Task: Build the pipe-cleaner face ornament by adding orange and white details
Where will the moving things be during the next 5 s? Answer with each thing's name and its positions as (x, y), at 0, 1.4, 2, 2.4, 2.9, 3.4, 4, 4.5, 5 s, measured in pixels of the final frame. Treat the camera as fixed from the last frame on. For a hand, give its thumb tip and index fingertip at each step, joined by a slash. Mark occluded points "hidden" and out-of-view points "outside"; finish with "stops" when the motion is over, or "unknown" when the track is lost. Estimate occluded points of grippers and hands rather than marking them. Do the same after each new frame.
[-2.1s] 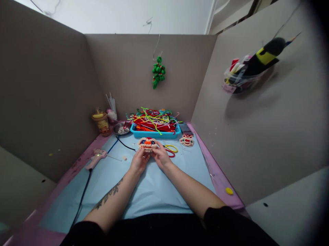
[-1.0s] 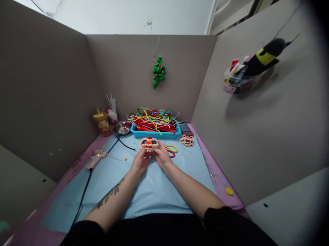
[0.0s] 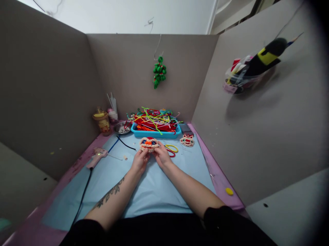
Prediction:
left hand: (149, 148)/(148, 146) (148, 148)/(148, 146) (147, 147)/(148, 147) (142, 146)/(146, 145) (141, 147)/(142, 145) (143, 148)/(143, 145) (144, 148)/(144, 144) (146, 148)/(147, 142) (147, 148)/(147, 143)

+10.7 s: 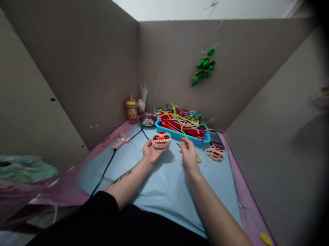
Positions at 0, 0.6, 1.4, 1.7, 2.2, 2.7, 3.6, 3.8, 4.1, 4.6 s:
red and cream pipe-cleaner face ornament with orange nose: (161, 140) (170, 144) (168, 141) (169, 141) (170, 142) (170, 142) (168, 142) (174, 143) (179, 151) (175, 157)
left hand: (153, 139)/(160, 135) (159, 141)/(167, 138) (159, 139)/(165, 135) (161, 138)/(167, 135) (162, 138)/(169, 136) (161, 141)/(166, 136) (160, 142)/(165, 137) (165, 145)/(169, 139) (167, 143)/(175, 142) (170, 152)/(172, 151)

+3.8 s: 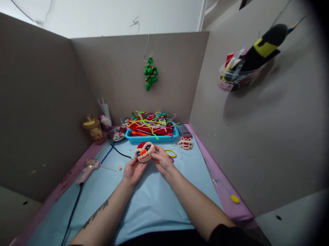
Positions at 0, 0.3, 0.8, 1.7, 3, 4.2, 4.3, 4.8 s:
red and cream pipe-cleaner face ornament with orange nose: (145, 152) (151, 158) (148, 167) (149, 161) (150, 166) stops
left hand: (138, 157)/(140, 149) (137, 155)/(145, 151) (142, 164)/(144, 161) (142, 162)/(145, 157) (145, 165)/(148, 161) stops
right hand: (151, 155)/(153, 147) (157, 154)/(155, 144) (152, 160)/(149, 153) (155, 156)/(153, 157) (154, 159)/(155, 160) stops

